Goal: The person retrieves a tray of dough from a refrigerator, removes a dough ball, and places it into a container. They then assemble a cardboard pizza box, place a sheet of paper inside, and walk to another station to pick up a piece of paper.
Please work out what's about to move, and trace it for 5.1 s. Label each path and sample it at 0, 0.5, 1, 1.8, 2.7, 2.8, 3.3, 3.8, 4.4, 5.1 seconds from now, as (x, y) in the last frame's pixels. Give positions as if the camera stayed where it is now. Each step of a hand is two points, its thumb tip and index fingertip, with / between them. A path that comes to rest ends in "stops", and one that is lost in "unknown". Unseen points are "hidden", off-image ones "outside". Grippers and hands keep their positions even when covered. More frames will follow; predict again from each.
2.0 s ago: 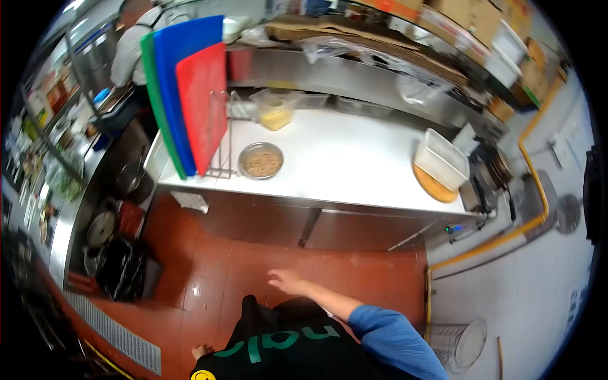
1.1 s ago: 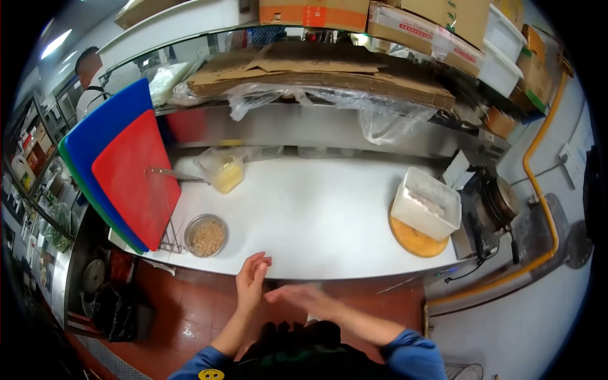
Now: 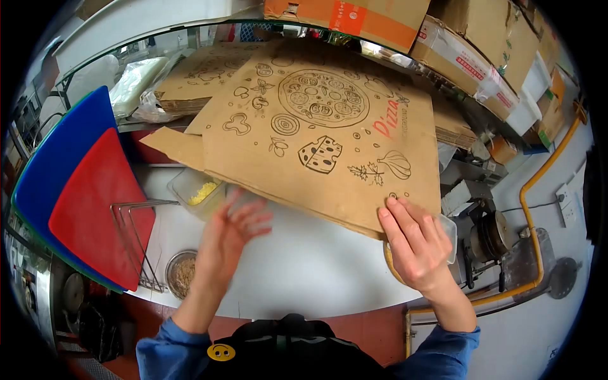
flat pizza box with food drawings and red lettering: (313, 133) (317, 153) (325, 165) (358, 295) outside outside (425, 251) (331, 181) (361, 82) (348, 73)
left hand: (218, 217)/(244, 193) (259, 231)/(263, 205) (304, 249)/(309, 203) outside/(306, 361) unknown
right hand: (402, 227)/(393, 211) (413, 250)/(407, 240) (468, 250)/(462, 235) unknown

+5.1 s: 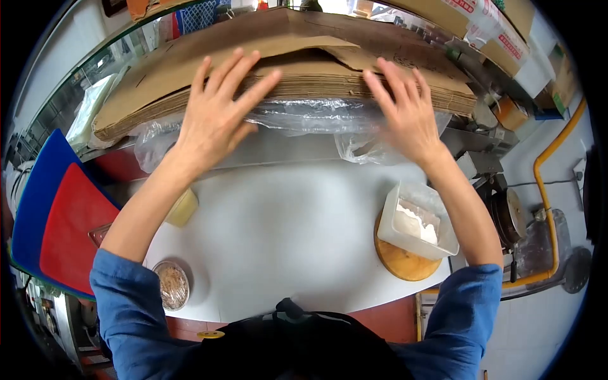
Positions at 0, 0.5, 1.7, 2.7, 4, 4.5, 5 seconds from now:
flat pizza box with food drawings and red lettering: (285, 40) hidden hidden hidden hidden (207, 30) (207, 30)
stack of flat cardboard pizza boxes: (290, 84) hidden (304, 21) (451, 50) (425, 54) (255, 43) (200, 21)
large clear plastic bag: (299, 116) (340, 84) (271, 72) (357, 79) (332, 72) (294, 75) (255, 65)
left hand: (245, 113)/(271, 72) (236, 60)/(251, 18) (221, 38)/(225, 8) (220, 34)/(225, 4) (214, 42)/(214, 19) (224, 57)/(228, 36) (213, 33)/(206, 19)
right hand: (384, 105)/(377, 65) (405, 45)/(399, 21) (301, 68)/(295, 67) (371, 57)/(370, 47) (426, 95)/(423, 86) (438, 105)/(433, 90) (423, 86)/(422, 77)

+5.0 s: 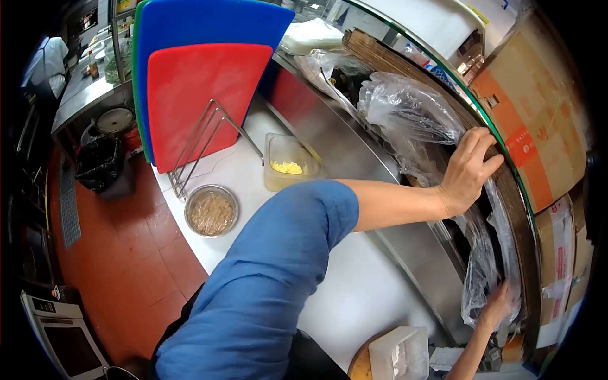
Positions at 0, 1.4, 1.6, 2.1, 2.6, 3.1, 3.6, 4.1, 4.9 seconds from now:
flat pizza box with food drawings and red lettering: (465, 104) (515, 197) (512, 210) (491, 206) (485, 177) hidden hidden hidden hidden
stack of flat cardboard pizza boxes: (480, 138) (508, 211) (497, 224) (468, 227) (478, 201) (485, 184) (483, 171) (498, 185) (497, 181)
large clear plastic bag: (451, 180) (491, 250) (477, 247) (460, 260) (456, 241) (448, 225) (452, 218) (452, 218) (462, 216)
cardboard pizza box with black Premium Pizza labels: (482, 222) (482, 222) (482, 222) (482, 222) (467, 229) (460, 218) (468, 216) stops
left hand: (489, 169)/(496, 159) (479, 171)/(488, 169) (467, 185)/(476, 185) (423, 223)/(444, 215) (434, 210)/(446, 207) (430, 191)/(436, 193) (460, 157)/(445, 165) (475, 143)/(467, 140) (466, 149)/(451, 143)
right hand: (498, 287)/(502, 281) (434, 210)/(435, 205) (459, 253)/(459, 254) (481, 293)/(487, 291) (500, 251)/(511, 241) (515, 237)/(527, 229) (513, 240)/(526, 231) (442, 282)/(448, 270) (466, 254)/(477, 239)

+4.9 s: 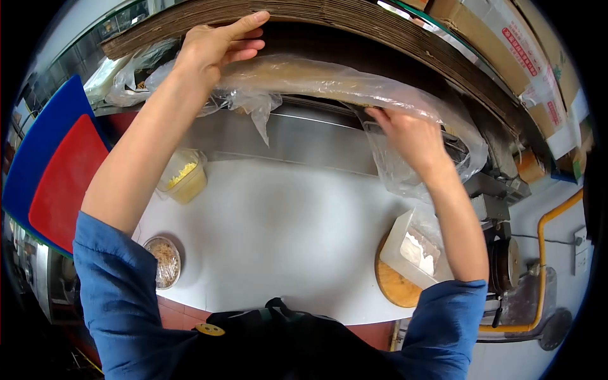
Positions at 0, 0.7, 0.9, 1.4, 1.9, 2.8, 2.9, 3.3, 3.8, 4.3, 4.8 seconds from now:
flat pizza box with food drawings and red lettering: hidden hidden hidden (340, 30) (266, 42) stops
stack of flat cardboard pizza boxes: (333, 14) (373, 30) (373, 33) (334, 57) (247, 87) stops
large clear plastic bag: (333, 85) (340, 103) (343, 109) (323, 107) (264, 115) (301, 98) (307, 102) (311, 99) (290, 108) stops
cardboard pizza box with black Premium Pizza labels: (333, 81) (370, 169) (368, 214) (301, 252) (245, 198) (187, 254) (204, 280) (245, 354) (240, 352) (110, 376) outside
left hand: (266, 20)/(256, 30) (270, 15)/(263, 21) (266, 22)/(261, 25) (267, 59)/(267, 59) (108, 167)/(111, 150) (139, 89)/(136, 89) (142, 85)/(138, 84) (140, 102)/(135, 89) (132, 296)/(129, 278) outside outside
right hand: (383, 120)/(382, 94) (450, 234)/(453, 206) (434, 271)/(437, 249) (441, 298)/(448, 278) (452, 291)/(459, 263) (362, 325)/(350, 309) (369, 334)/(362, 322) (395, 350)/(397, 347) outside outside (283, 144)/(258, 80)

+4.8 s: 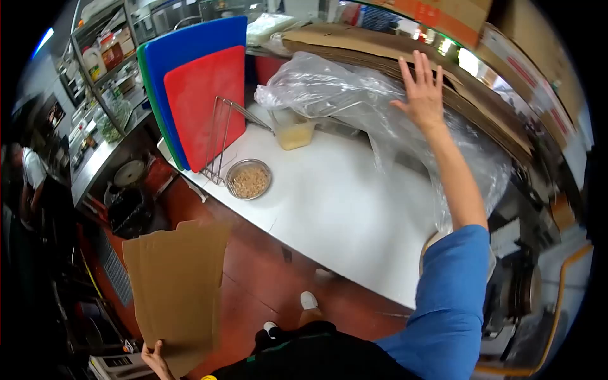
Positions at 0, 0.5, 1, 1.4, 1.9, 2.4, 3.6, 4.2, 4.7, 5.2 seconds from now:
cardboard pizza box with black Premium Pizza labels: (176, 290) (140, 262) (139, 249) (157, 285) (217, 310) (301, 278) (325, 275) (336, 269) (334, 253) (347, 230)
left hand: (158, 340)/(154, 340) (147, 333)/(143, 332) (102, 294)/(102, 284) (129, 317)/(126, 307) (150, 344)/(145, 335) (242, 256)/(245, 240) (245, 311)/(250, 307) (263, 299)/(269, 294) (268, 306)/(277, 298) (284, 262)/(281, 264)
right hand: (395, 106)/(396, 63) (401, 95)/(394, 70) (204, 198)/(187, 162) (212, 241)/(217, 230) (221, 227)/(226, 220) (386, 266)/(382, 258) (356, 349)/(356, 343) (353, 336)/(350, 327) (352, 332)/(352, 325) (375, 307)/(373, 303)

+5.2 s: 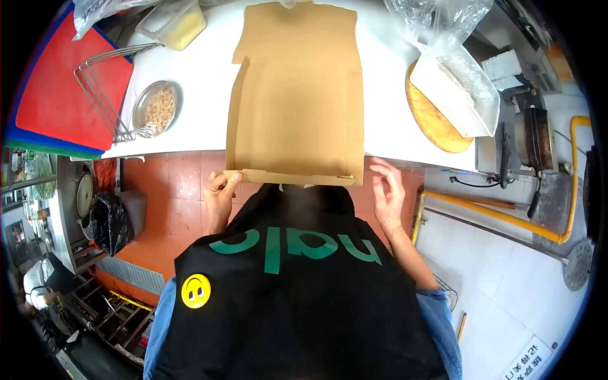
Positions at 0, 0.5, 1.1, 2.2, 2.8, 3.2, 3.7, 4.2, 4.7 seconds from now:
cardboard pizza box with black Premium Pizza labels: (296, 95) (289, 87) (295, 88) (315, 82) (303, 85) (292, 76) (286, 82) (285, 92) (280, 85)
left hand: (240, 176)/(240, 179) (233, 168)/(234, 169) (232, 162)/(232, 163) (241, 146)/(242, 137) (256, 144)/(266, 136) (244, 166)/(249, 158) (237, 74)/(238, 65) (226, 51)/(224, 57) (228, 77)/(229, 72)
right hand: (377, 180)/(372, 175) (349, 172)/(346, 167) (335, 168)/(333, 158) (328, 163)/(346, 146) (278, 158)/(281, 155) (304, 175)/(301, 166) (344, 83)/(343, 74) (344, 64)/(349, 71) (333, 70)/(330, 66)

